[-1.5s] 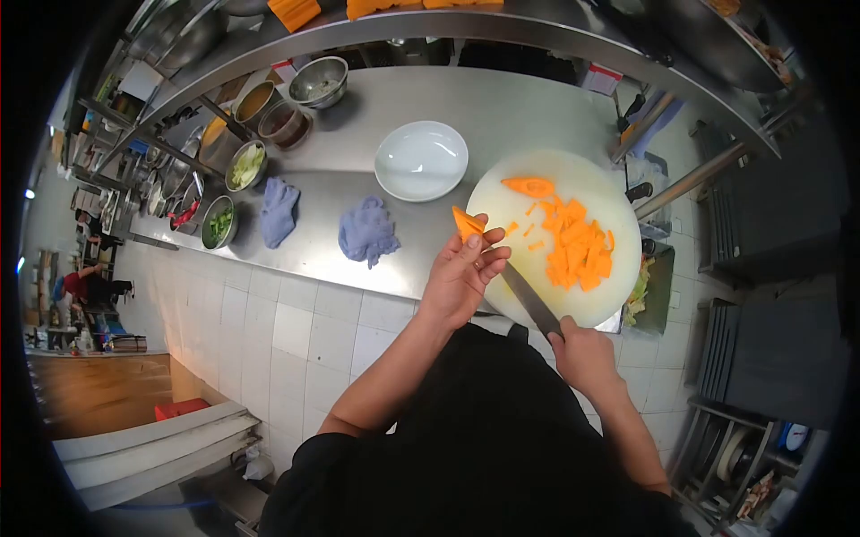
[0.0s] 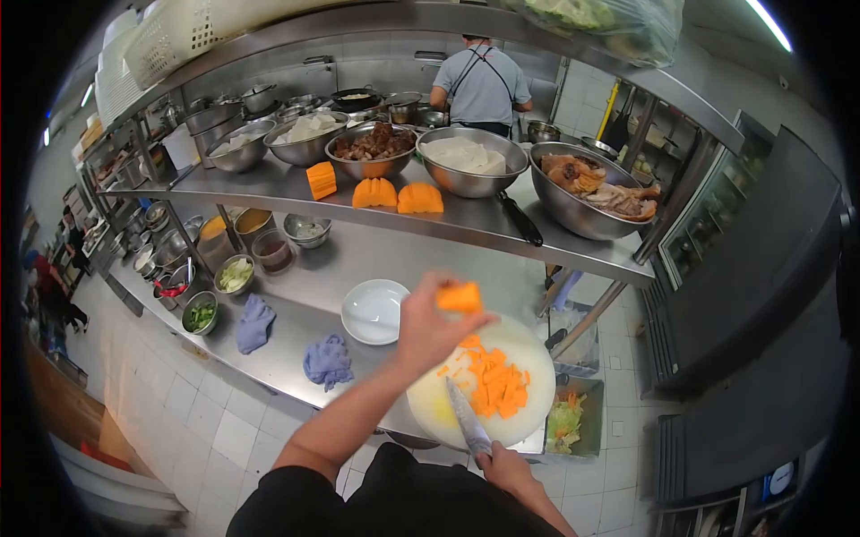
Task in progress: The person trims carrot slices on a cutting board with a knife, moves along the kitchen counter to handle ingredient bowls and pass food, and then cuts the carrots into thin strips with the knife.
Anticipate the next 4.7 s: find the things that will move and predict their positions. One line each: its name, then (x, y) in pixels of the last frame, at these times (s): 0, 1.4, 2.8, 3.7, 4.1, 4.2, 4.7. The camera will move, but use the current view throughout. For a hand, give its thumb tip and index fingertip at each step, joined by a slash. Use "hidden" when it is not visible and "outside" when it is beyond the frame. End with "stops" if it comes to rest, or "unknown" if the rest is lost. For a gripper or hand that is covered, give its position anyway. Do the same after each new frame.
stack of carrot slabs: (460, 298) (472, 213) (472, 213) (472, 213) (472, 213) (472, 213) hidden
red-handled knife: (469, 422) (520, 354) (508, 360) stops
round white serving dish: (376, 311) (376, 311) (376, 311) (364, 263) (353, 259) stops
left hand: (490, 313)/(456, 281) (418, 456)/(400, 438) outside (219, 489)/(220, 495) (212, 461)/(215, 470) (207, 450)/(210, 460) (173, 390)/(172, 396)
right hand: (479, 452)/(494, 453) (543, 389)/(543, 368) (460, 497)/(469, 494) (360, 274)/(363, 271) (236, 347)/(237, 322) (234, 350)/(234, 325) (229, 346)/(234, 323)

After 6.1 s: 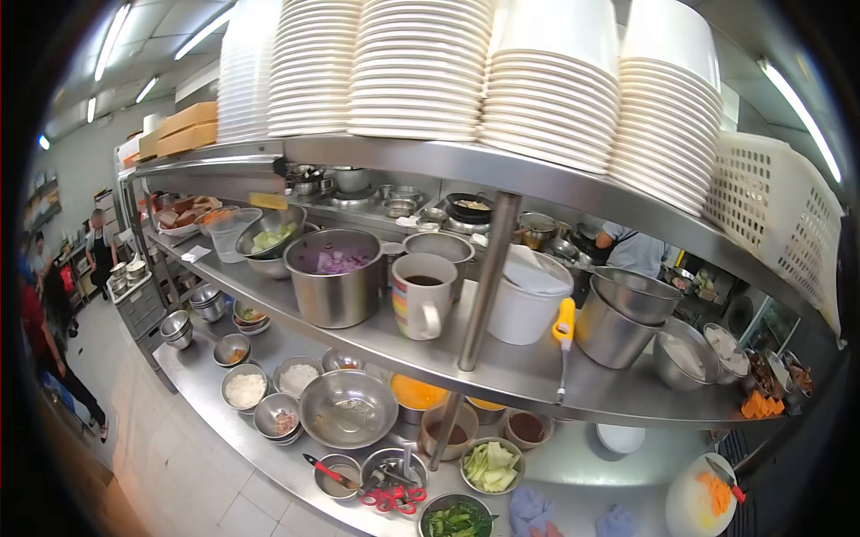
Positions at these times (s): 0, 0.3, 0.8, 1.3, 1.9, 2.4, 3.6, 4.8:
small steel bowl with orange bits: (344, 361) (344, 361) (344, 361) (344, 361) (344, 361) (344, 361) (344, 365) (330, 343)
left hand: outside outside/(326, 536) (278, 513)/(272, 512) (234, 420)/(216, 430) (234, 418)/(213, 428) (234, 418)/(212, 428) (328, 351)/(326, 350) (202, 365)/(201, 370)
right hand: outside/(535, 527) outside/(529, 520) (508, 536)/(536, 524) (505, 535)/(534, 528) (508, 533)/(535, 529) (508, 531)/(535, 528) (500, 527)/(531, 529) (523, 533)/(553, 533)

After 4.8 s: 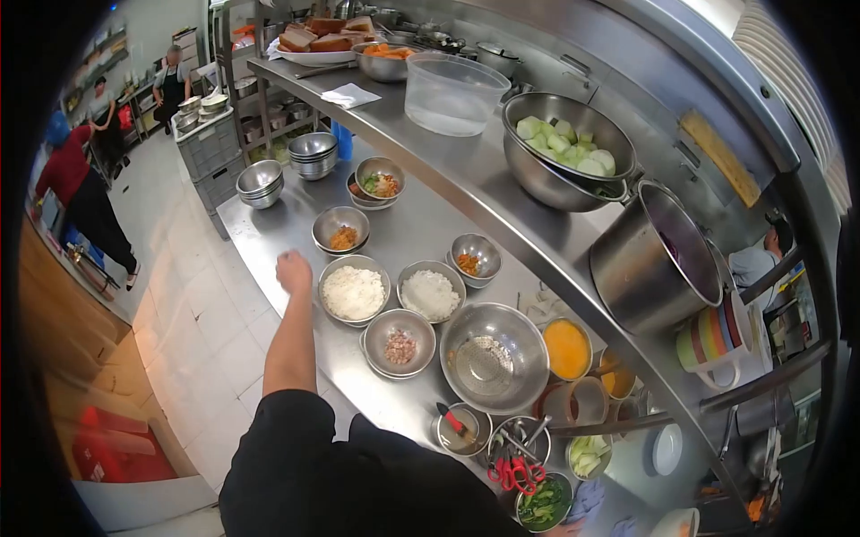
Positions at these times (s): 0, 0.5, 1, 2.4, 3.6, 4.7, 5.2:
steel bowl of rice: (353, 290) (353, 290) (353, 290) (409, 228) (398, 239) stops
steel bowl of diced orange food: (341, 231) (341, 231) (341, 231) (341, 231) (351, 268) stops
left hand: (295, 246)/(290, 250) (319, 312)/(318, 305) (333, 314)/(329, 301) (392, 222)/(388, 231) (336, 264)/(332, 257) outside outside

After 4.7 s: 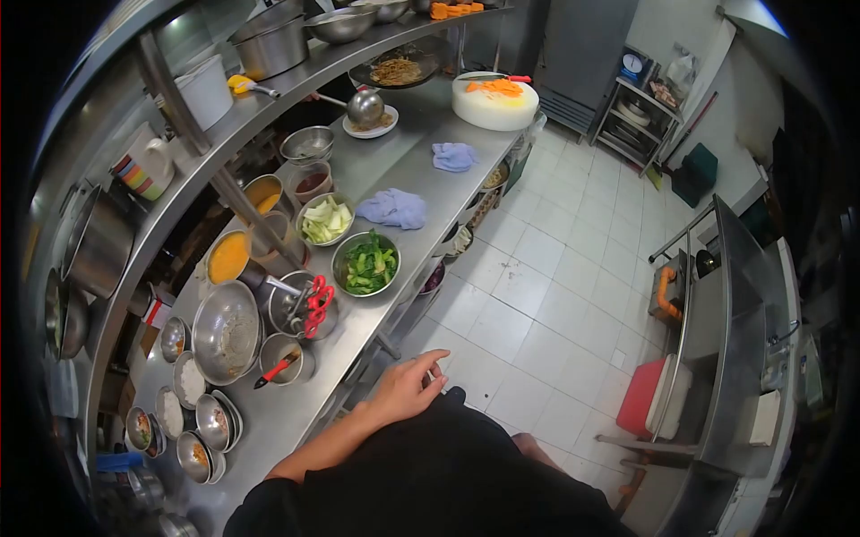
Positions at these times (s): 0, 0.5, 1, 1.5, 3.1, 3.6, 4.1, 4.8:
stacked steel bowls of chopped aromatics: (142, 431) (142, 431) (142, 431) (142, 431) (142, 431) (142, 431) (161, 414) (218, 368)
left hand: (444, 379)/(445, 351) (514, 313)/(517, 300) (540, 208)/(542, 197) (462, 283)/(455, 289) (233, 452)/(231, 454) unknown
right hand: (508, 438)/(509, 440) (539, 406)/(542, 409) (570, 310)/(570, 317) (552, 235)/(552, 238) (460, 220)/(442, 193) unknown

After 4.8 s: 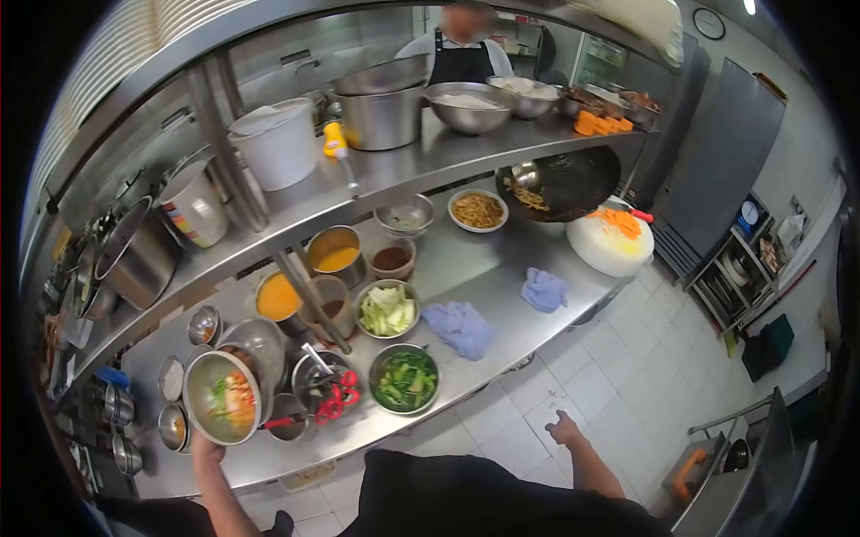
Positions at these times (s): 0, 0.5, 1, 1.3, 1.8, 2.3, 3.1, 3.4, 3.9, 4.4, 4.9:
round white serving dish: (477, 211) (477, 211) (477, 211) (477, 211) (487, 210) (512, 224) (419, 489) outside outside outside hidden
stacked steel bowls of chopped aromatics: (224, 397) (468, 264) (458, 243) stops
left hand: (210, 402)/(218, 397) (455, 272)/(459, 275) (453, 261)/(446, 260) (497, 314)/(489, 308) (516, 471)/(510, 481) (547, 474)/(546, 482) outside outside outside outside outside
right hand: (544, 423)/(559, 409) (550, 365)/(555, 350) (555, 347)/(553, 341) (557, 327)/(550, 325) (500, 220)/(494, 230) (521, 228)/(513, 230) (444, 437)/(430, 435) (263, 523)/(261, 521) (169, 525)/(171, 527) (166, 526)/(168, 525) outside

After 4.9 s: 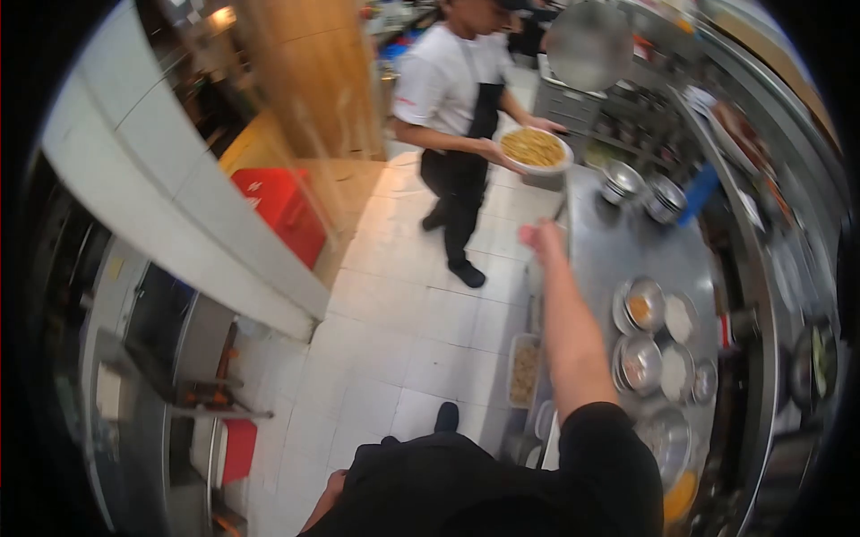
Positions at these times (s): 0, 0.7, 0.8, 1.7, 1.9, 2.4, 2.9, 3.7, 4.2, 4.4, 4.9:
left hand: (358, 471)/(353, 467) (356, 432)/(358, 433) (363, 445)/(365, 445) outside outside unknown
right hand: (539, 215)/(526, 221) outside outside outside outside unknown

